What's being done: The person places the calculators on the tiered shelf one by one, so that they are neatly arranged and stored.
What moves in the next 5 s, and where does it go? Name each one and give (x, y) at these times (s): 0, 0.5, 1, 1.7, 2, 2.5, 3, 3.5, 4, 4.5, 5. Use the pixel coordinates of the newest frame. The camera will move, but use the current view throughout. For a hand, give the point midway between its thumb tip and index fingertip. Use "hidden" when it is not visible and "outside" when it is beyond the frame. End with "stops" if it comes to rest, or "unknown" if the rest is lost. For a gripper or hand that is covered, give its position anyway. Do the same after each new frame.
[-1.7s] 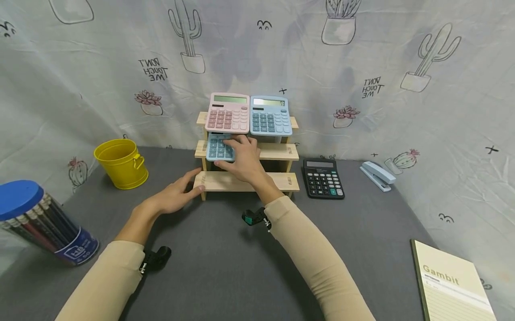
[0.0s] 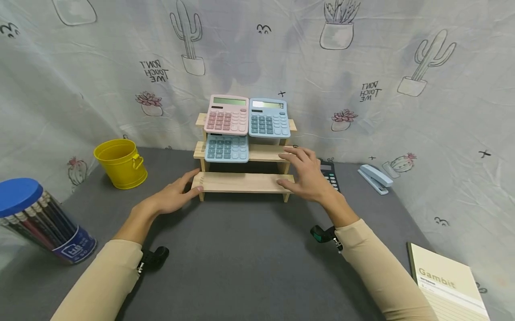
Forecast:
black calculator: (321, 179) (321, 179) (321, 179) (321, 179) (321, 179) (321, 178) (322, 177) (323, 176) (321, 174) (317, 171) (307, 168)
right hand: (276, 168) (290, 170) (302, 172) (308, 175) (308, 177) (305, 177) (309, 172) (313, 171) (310, 168) (305, 167) (295, 164)

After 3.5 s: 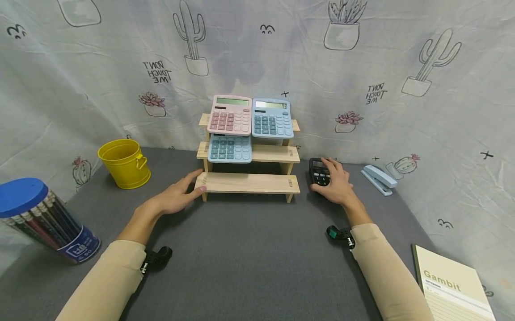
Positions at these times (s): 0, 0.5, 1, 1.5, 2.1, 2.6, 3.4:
black calculator: (327, 177) (325, 175) (321, 172) (311, 169) (294, 167) (283, 165) (274, 160)
right hand: (316, 171) (313, 169) (308, 168) (298, 165) (283, 165) (272, 163) (259, 158)

